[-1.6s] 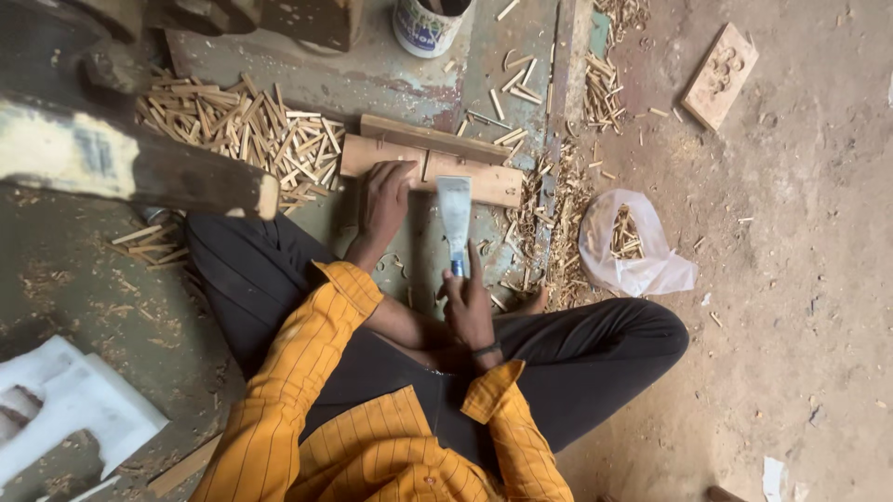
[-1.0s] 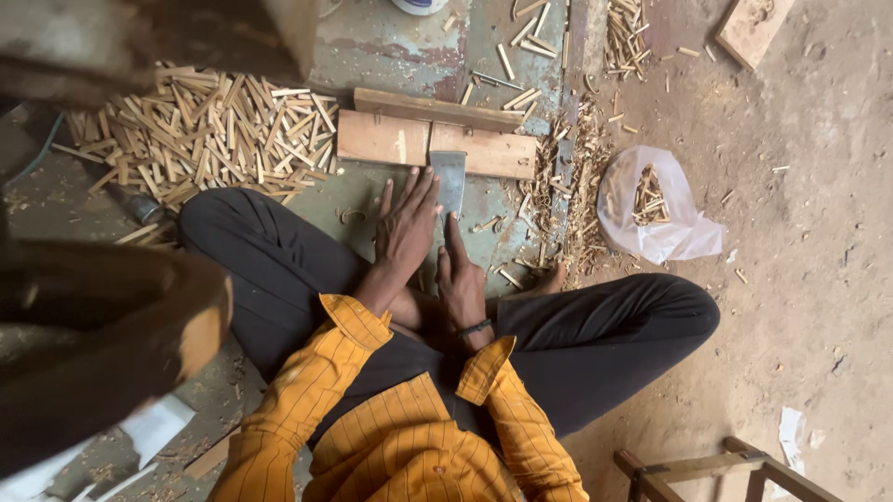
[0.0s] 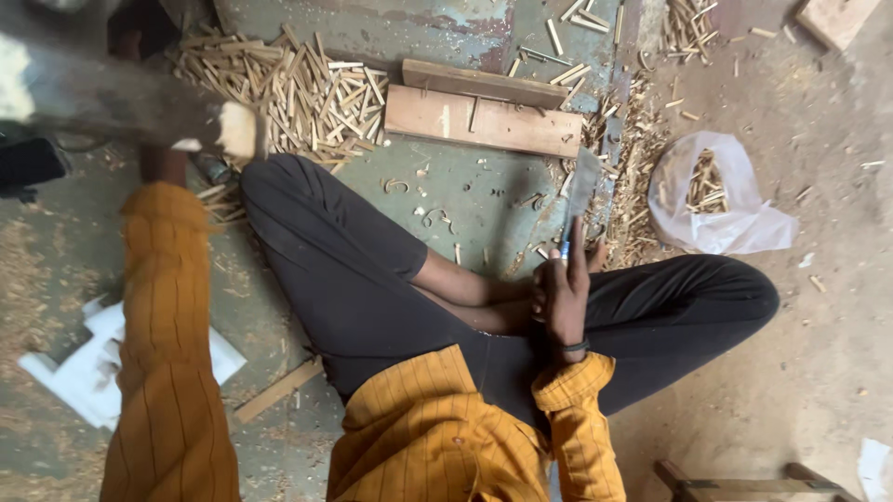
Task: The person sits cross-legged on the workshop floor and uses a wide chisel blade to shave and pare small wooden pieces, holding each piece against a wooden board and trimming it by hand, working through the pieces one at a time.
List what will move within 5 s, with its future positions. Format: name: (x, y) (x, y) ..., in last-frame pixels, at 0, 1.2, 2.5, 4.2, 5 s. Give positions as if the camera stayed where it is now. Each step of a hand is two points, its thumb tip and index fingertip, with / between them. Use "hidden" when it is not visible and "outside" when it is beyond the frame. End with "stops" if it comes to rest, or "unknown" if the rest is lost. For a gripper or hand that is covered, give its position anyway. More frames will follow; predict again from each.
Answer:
wide chisel with blue-banded wooden handle: (573, 216) (571, 210) (641, 172) (643, 186) (634, 197)
left hand: (164, 76)/(138, 32) (256, 108)/(250, 88) (452, 125)/(466, 122) unknown
right hand: (553, 251)/(577, 214) (549, 247)/(576, 215) (606, 201)/(608, 192) (613, 208)/(611, 195) (604, 221)/(601, 206)

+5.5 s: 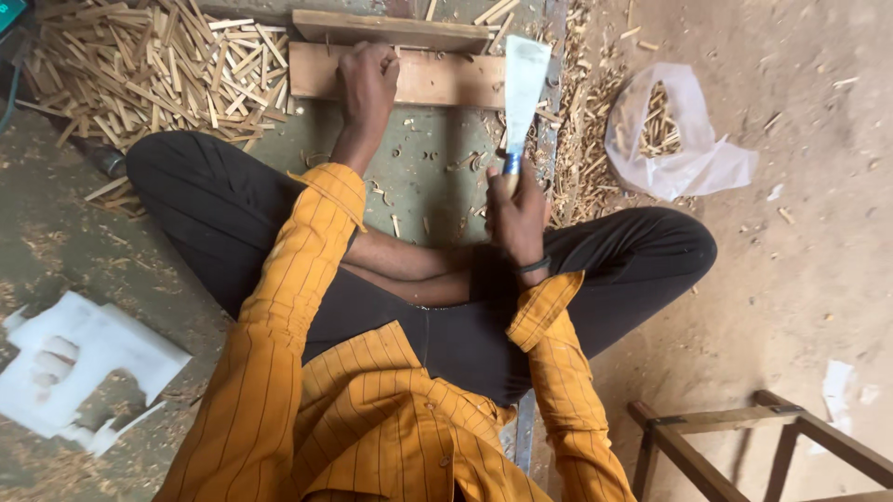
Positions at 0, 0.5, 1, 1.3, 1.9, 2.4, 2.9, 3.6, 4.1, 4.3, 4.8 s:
wide chisel with blue-banded wooden handle: (518, 128) (471, 147) (412, 156) (412, 145) (407, 130) (412, 128) (631, 84) (594, 119) (673, 39) (733, 6) (727, 47)
small thin wooden stick: hidden (403, 63) (403, 63) (403, 63) (403, 63) (403, 60) (402, 56) (253, 53) (131, 50) (191, 48) hidden
left hand: (398, 59)/(392, 57) (371, 88)/(367, 69) (384, 102)/(363, 76) (389, 90)/(400, 82) (381, 96)/(399, 72) (379, 98)/(371, 63) (402, 62)/(392, 49) (196, 70)/(179, 59) (135, 61)/(124, 44) (190, 52)/(183, 29) outside
right hand: (490, 170)/(498, 165) (450, 188)/(459, 185) (406, 188)/(427, 148) (402, 180)/(424, 140) (398, 171)/(423, 130) (402, 159)/(418, 133) (595, 113)/(598, 94) (578, 134)/(565, 119) (645, 62)/(633, 49) (705, 31)/(690, 13) (706, 47)/(688, 71)

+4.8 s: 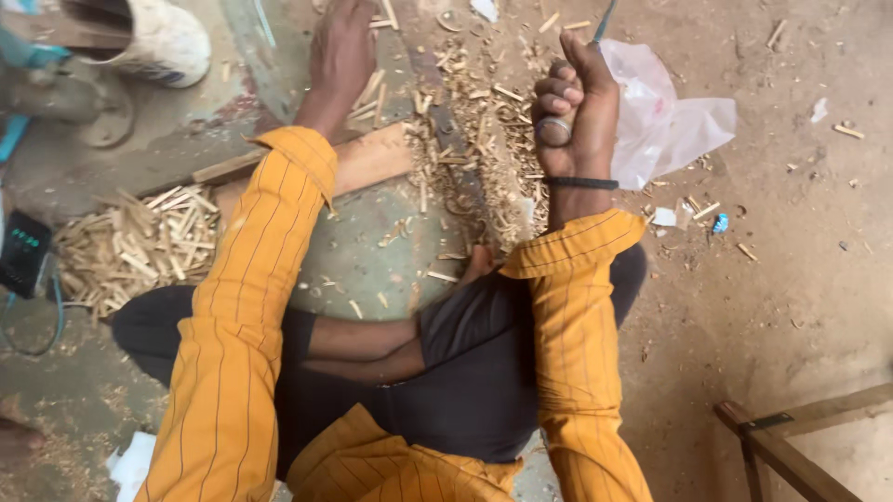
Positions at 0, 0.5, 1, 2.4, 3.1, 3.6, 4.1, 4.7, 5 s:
wide chisel with blue-banded wooden handle: (601, 28) (602, 23) (612, 36) (488, 35) (383, 212) (375, 232) (361, 245) (357, 235) (339, 208)
small thin wooden stick: hidden (348, 38) (309, 185) hidden (308, 165) (317, 172) stops
left hand: (376, 25)/(379, 7) (348, 25)/(355, 24) (309, 198)/(301, 189) (297, 163)/(292, 165) (314, 194)/(311, 180) (317, 208)/(293, 189) (362, 248)/(387, 251) (357, 234)/(379, 246) (342, 206)/(363, 220)
right hand: (577, 38)/(572, 68) (597, 27)/(579, 28) (619, 28)/(595, 31) (486, 98)/(481, 68) (385, 252)/(397, 210) (380, 275)/(392, 225) (365, 293)/(367, 251) (364, 282)/(367, 241) (339, 258)/(341, 217)

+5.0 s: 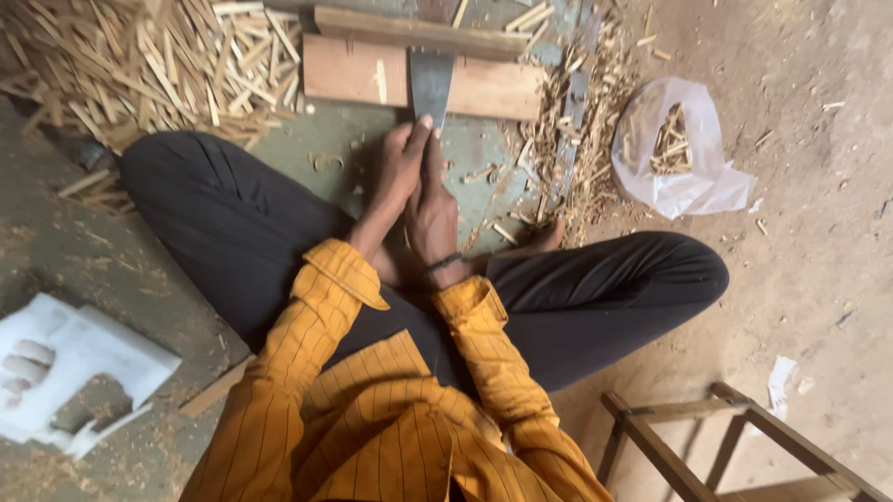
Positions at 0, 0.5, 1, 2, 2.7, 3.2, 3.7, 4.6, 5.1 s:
wide chisel with blue-banded wooden handle: (430, 120) (433, 160) (427, 122) (436, 138) (746, 109) (678, 136) (672, 136) (651, 137) (516, 150)
small thin wooden stick: (418, 69) (418, 69) hidden hidden (230, 45) hidden hidden hidden hidden
left hand: (427, 118)/(434, 141) (430, 158)/(441, 178) (424, 116)/(433, 144) (417, 102)/(428, 130) (242, 53)/(226, 40) (532, 9)/outside outside (385, 106)/(370, 75) (395, 105)/(372, 77)
right hand: (415, 173)/(440, 132) (425, 213)/(444, 169) (409, 180)/(436, 136) (424, 175)/(448, 135) (699, 137)/(702, 106) (672, 150)/(647, 131) (670, 149)/(644, 120) (650, 142)/(631, 136) (498, 185)/(506, 165)

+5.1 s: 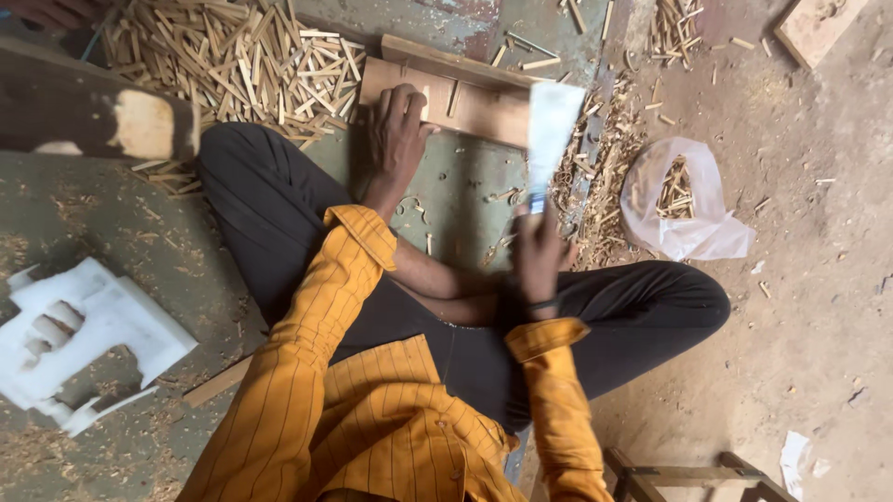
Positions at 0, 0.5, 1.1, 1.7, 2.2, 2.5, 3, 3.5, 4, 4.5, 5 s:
wide chisel with blue-banded wooden handle: (541, 179) (490, 189) (489, 186) (471, 191) (460, 179) (460, 164) (463, 148) (458, 179) (461, 151) (510, 202) (566, 196)
left hand: (437, 131)/(422, 103) (425, 124)/(424, 95) (426, 123)/(421, 96) (456, 170)/(451, 141) (465, 180)/(462, 143) (465, 159)/(466, 127) (468, 134)/(471, 96) (466, 171)/(467, 138) (467, 135)/(471, 102) (443, 113)/(442, 103) (467, 107)/(453, 99)
right hand: (523, 207)/(531, 192) (476, 220)/(490, 198) (473, 217)/(485, 195) (459, 230)/(486, 191) (446, 220)/(468, 182) (442, 204)/(470, 172) (441, 172)/(467, 138) (447, 215)/(469, 180) (440, 182)/(465, 149) (501, 232)/(491, 226) (548, 227)/(540, 229)

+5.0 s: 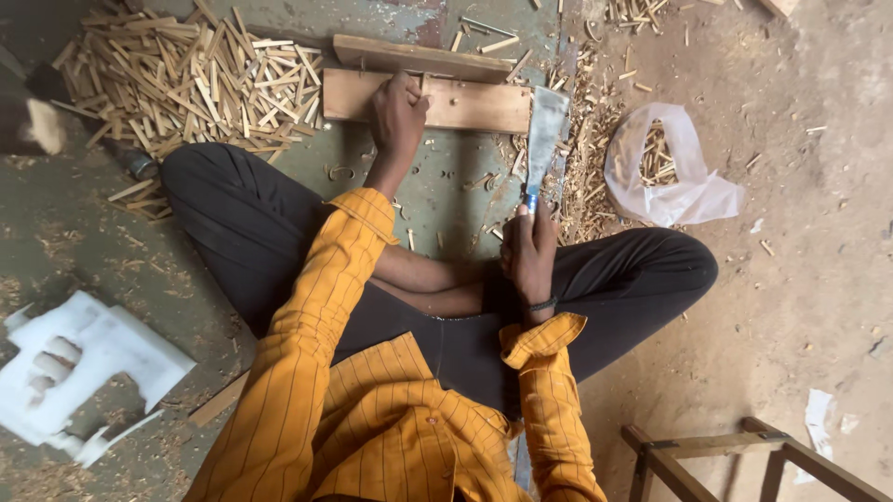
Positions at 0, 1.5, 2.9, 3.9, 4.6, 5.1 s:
wide chisel with blue-banded wooden handle: (536, 173) (438, 172) (599, 168) (602, 174) (600, 172) (574, 169)
small thin wooden stick: (421, 86) (423, 93) (374, 106) hidden hidden hidden
left hand: (431, 98)/(416, 91) (412, 131)/(393, 98) (385, 98)/(376, 96) outside (429, 77)/(425, 64) (407, 90)/(407, 89)
right hand: (522, 205)/(515, 208) (432, 212)/(450, 172) (600, 178)/(585, 165) (593, 194)/(585, 175) (599, 186)/(583, 172) (586, 178)/(572, 173)

